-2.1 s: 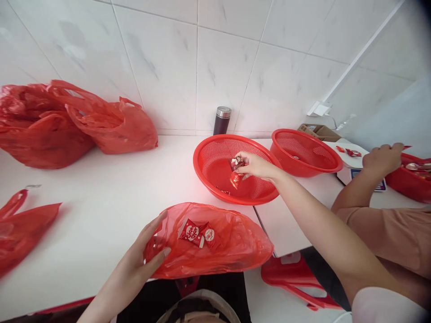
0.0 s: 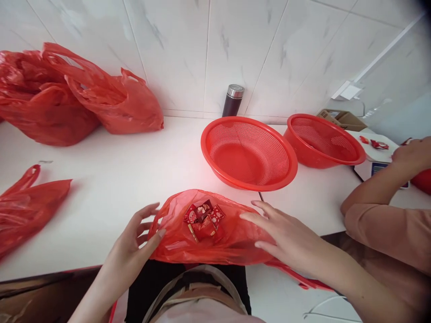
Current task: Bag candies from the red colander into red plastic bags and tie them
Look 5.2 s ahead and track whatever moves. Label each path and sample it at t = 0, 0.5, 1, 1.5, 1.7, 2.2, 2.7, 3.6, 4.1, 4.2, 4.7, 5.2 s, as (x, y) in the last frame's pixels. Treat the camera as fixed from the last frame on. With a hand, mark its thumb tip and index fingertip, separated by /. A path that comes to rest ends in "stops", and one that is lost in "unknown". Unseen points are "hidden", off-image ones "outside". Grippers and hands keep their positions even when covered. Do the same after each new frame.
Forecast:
red plastic bag: (210, 230) (189, 241) (183, 220) (182, 204) (171, 202) (169, 177) (164, 175) (156, 184) (161, 178) (170, 174) (169, 189) (165, 204)
right hand: (260, 240)/(239, 220) (263, 206)/(254, 183) (263, 185)/(256, 174) (234, 198)/(227, 185) (223, 210)/(221, 209) (246, 115)/(253, 109) (251, 90)/(254, 71) (136, 95)/(145, 86) (177, 113)/(168, 118) (177, 121)/(168, 126) (236, 135)/(241, 149) (164, 156)/(153, 164)

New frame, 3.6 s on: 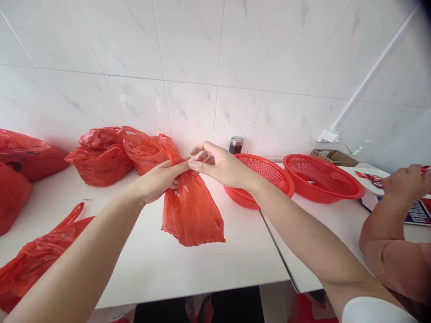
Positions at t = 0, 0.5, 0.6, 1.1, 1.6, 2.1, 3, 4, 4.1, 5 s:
red plastic bag: (192, 211) (192, 208) (196, 206) (190, 220) (192, 229) (187, 229) (188, 224) (184, 225) (185, 224) (122, 209)
left hand: (199, 162)/(192, 175) (197, 187)/(201, 190) (192, 183)/(197, 185) (164, 197)/(169, 198) (177, 207)/(187, 198) (156, 221)/(166, 221) (175, 208)/(177, 214) (153, 242)/(156, 248) (158, 231)/(155, 221) (124, 195)/(125, 190)
right hand: (189, 163)/(192, 157) (205, 168)/(198, 170) (203, 171)/(196, 173) (240, 178)/(244, 187) (193, 193)/(184, 199) (211, 198)/(206, 202) (203, 200)/(201, 203) (210, 193)/(207, 191) (211, 193)/(208, 190) (212, 193)/(207, 199)

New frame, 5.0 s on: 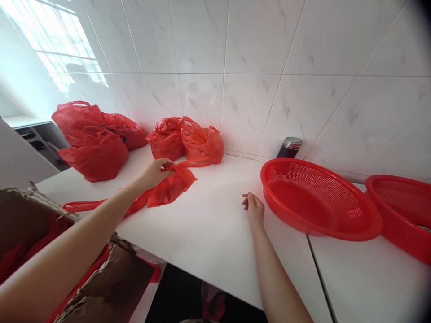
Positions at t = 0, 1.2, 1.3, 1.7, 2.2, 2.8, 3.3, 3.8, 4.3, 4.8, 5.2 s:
red plastic bag: (172, 182) (112, 179) (113, 178) (111, 177) (127, 172) stops
red plastic bag: hidden hidden hidden hidden hidden (198, 141) (191, 107) (237, 213) (223, 209) (226, 235) (239, 218)
left hand: (175, 171)/(176, 167) (128, 183)/(125, 182) (130, 183)/(125, 185) (116, 171)/(113, 169) (196, 157)/(192, 146) (204, 143)/(200, 134) (187, 114)/(180, 101) (224, 211)/(231, 195) (193, 208)/(199, 191) (209, 215)/(212, 216) (216, 213)/(211, 214)
right hand: (250, 192)/(243, 197) (243, 193)/(239, 200) (243, 193)/(239, 200) (241, 193)/(237, 200) (241, 192)/(237, 200) (241, 192)/(236, 200) (241, 192)/(236, 199) (230, 198)/(231, 191) (249, 195)/(252, 194) (245, 210)/(252, 215) (225, 224)/(216, 224)

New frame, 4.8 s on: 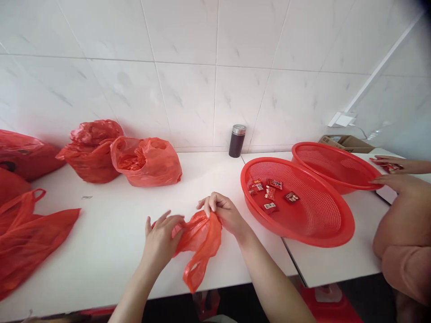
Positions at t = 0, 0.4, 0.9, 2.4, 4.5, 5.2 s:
red plastic bag: (199, 240) (206, 219) (195, 236) (227, 258) (224, 249) (225, 256)
bunch of red wrapped candies: (256, 187) (256, 187) (256, 187) (250, 179) (225, 239) (225, 239)
bunch of red and white wrapped candies: (273, 188) (273, 188) (273, 188) hidden (246, 185) (214, 224)
left hand: (178, 227)/(181, 225) (183, 223)/(178, 226) (148, 220)/(150, 217) (185, 238)/(188, 220) (175, 261)/(177, 236) (183, 257)/(184, 231)
right hand: (211, 209)/(218, 211) (193, 234)/(183, 238) (225, 247)/(210, 229) (245, 176)/(245, 173) (251, 190)/(250, 188) (211, 232)/(207, 226)

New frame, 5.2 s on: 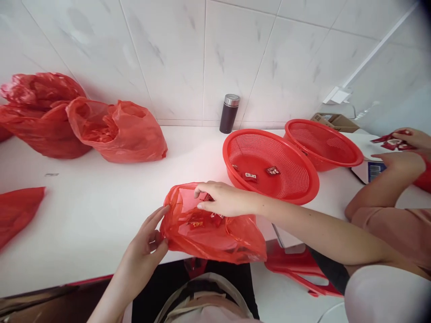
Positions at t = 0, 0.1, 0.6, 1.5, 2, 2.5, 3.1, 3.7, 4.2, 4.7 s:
red plastic bag: (212, 229) (211, 231) (201, 220) (205, 223) (205, 224) (204, 223) (204, 224) (205, 224) (205, 223) (194, 234)
bunch of red and white wrapped candies: (202, 199) (197, 229) stops
bunch of dark red wrapped candies: (261, 174) (261, 174) (261, 174) (254, 180) (254, 176) (247, 178) (247, 166) (252, 177) (234, 155) (188, 220)
left hand: (169, 232)/(169, 207) (168, 235)/(168, 209) (159, 232)/(155, 203) (163, 231)/(161, 205) (166, 232)/(161, 205) (164, 231)/(159, 205) (164, 233)/(157, 207) (164, 233)/(158, 208) (166, 231)/(160, 204) (153, 242)/(144, 207)
right hand: (198, 207)/(194, 202) (196, 204)/(192, 196) (225, 206)/(208, 196) (246, 181)/(247, 177) (255, 180)/(250, 174) (250, 186)/(236, 171) (242, 166)/(241, 164) (246, 181)/(245, 173) (232, 159)/(235, 152) (212, 208)/(196, 211)

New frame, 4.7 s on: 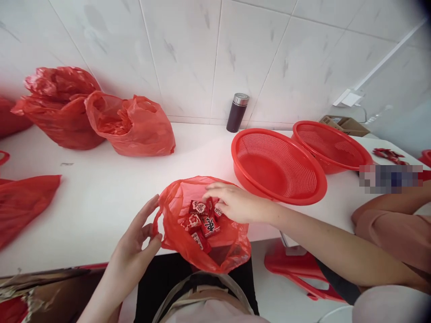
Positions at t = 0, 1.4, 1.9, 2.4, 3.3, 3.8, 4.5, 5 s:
red plastic bag: (202, 226) (153, 195) (158, 169) (155, 191) (170, 166) (167, 198) (176, 187) (182, 188)
right hand: (220, 203)/(205, 205) (245, 104)/(258, 94) (241, 84)/(245, 57) (136, 83)/(122, 61) (175, 132)/(164, 130) (195, 152)/(198, 160) (190, 163)/(191, 167) (195, 167)/(196, 172)

